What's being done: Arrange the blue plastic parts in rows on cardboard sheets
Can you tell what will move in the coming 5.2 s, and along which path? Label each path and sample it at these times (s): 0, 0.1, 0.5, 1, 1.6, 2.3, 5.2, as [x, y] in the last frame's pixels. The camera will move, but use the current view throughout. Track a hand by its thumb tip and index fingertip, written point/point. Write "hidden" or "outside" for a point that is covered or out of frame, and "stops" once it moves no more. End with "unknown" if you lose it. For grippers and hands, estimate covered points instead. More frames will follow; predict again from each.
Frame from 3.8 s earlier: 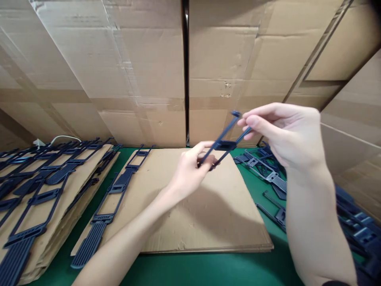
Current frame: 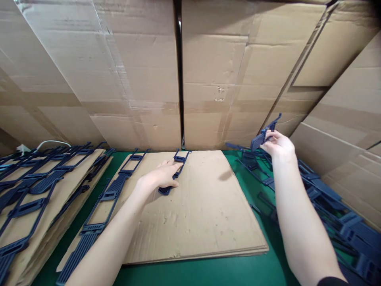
blue plastic frame with ribbed paddle: [176, 171] [175, 171] [173, 169] [156, 169] [152, 170] hidden [151, 174]
blue plastic frame with ribbed paddle: [254, 143] [255, 143] [256, 143] [201, 189] [202, 192] [190, 179] [132, 216]
left hand: [175, 184]/[182, 164] [175, 184]/[182, 164] [175, 182]/[178, 166] [161, 179]/[163, 163] [155, 180]/[158, 162] [178, 155]/[179, 148] [135, 232]/[118, 203]

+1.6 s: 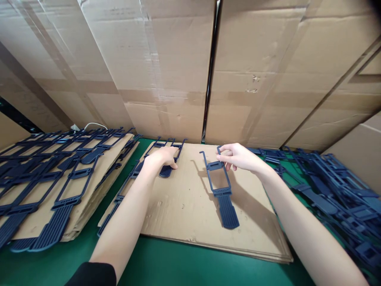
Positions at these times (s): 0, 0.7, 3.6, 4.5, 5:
blue plastic frame with ribbed paddle: [221, 186] [210, 170] [155, 196] [155, 202] [156, 203]
left hand: [175, 167]/[179, 150] [200, 145]/[202, 138] [157, 208]/[145, 180] [160, 211]/[147, 181] [161, 210]/[147, 183]
right hand: [215, 158]/[217, 158] [217, 145]/[219, 146] unknown

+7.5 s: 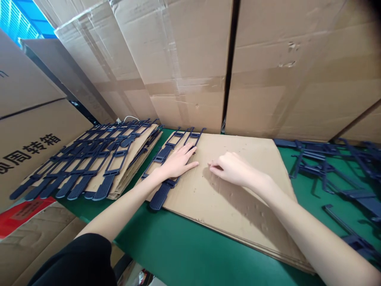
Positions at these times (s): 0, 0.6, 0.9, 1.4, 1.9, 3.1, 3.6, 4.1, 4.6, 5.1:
blue plastic frame with ribbed paddle: [299, 146] [299, 146] [299, 146] [299, 146] [299, 146] [299, 146] [300, 143] [302, 149] [328, 134] [295, 125]
blue plastic frame with ribbed paddle: [311, 166] [311, 166] [311, 166] [311, 166] [311, 166] [311, 166] [311, 166] [326, 168] [331, 157] [311, 144]
left hand: [199, 164]/[196, 148] [196, 161]/[193, 147] [194, 160]/[191, 146] [194, 160]/[190, 146] [175, 154]/[172, 141] [168, 160]/[168, 149] stops

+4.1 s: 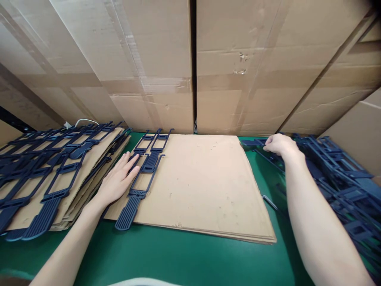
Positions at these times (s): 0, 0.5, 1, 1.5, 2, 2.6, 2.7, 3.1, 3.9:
blue plastic frame with ribbed paddle: [257, 144] [273, 130] [249, 124] [190, 173] [188, 176] [189, 176] [190, 177] [191, 171] [191, 167]
blue plastic frame with ribbed paddle: [274, 157] [275, 148] hidden [224, 161] [224, 161] [242, 156] [244, 155] [248, 155] [250, 155]
right hand: [265, 150]/[266, 147] [276, 139]/[276, 137] [259, 127]/[257, 124] [217, 151]/[210, 151] [218, 154]/[212, 153] [235, 147]/[228, 142] stops

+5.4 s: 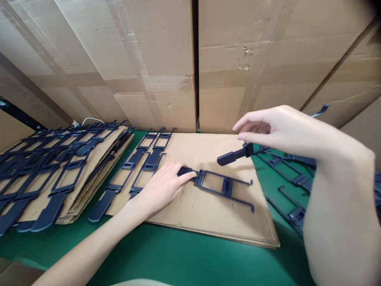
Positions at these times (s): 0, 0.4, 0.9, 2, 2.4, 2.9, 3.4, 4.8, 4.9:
blue plastic frame with ribbed paddle: [211, 182] [185, 153] [181, 150] stops
blue plastic frame with ribbed paddle: [249, 149] [252, 149] [201, 177] [167, 176] [165, 177] [163, 191] [165, 192] [170, 198] [170, 198]
left hand: [180, 180]/[194, 174] [187, 172]/[181, 161] [182, 168]/[178, 157] [171, 149]/[176, 139] [169, 153]/[167, 152] [176, 163]/[177, 161] [171, 154]/[177, 144] [170, 181]/[175, 172] [169, 180]/[172, 172]
right hand: [242, 137]/[236, 134] [244, 133]/[237, 133] [200, 186]/[179, 177] [165, 190]/[163, 198] [175, 187]/[168, 194] [175, 148]/[177, 138] [182, 152]/[185, 151] [189, 176]/[187, 170] [189, 175]/[187, 169]

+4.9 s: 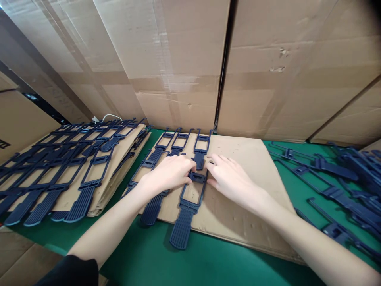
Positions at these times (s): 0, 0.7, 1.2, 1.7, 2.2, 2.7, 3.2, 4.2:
blue plastic frame with ribbed paddle: [192, 199] [191, 193] [191, 190] stops
blue plastic frame with ribbed paddle: [311, 160] [311, 160] [311, 160] [308, 160] [307, 160] [315, 145] [274, 141] [255, 169]
left hand: [191, 181]/[194, 173] [190, 174]/[192, 167] [193, 171]/[202, 165] stops
right hand: [211, 177]/[208, 170] [229, 157]/[228, 150] [313, 128]/[315, 125] unknown

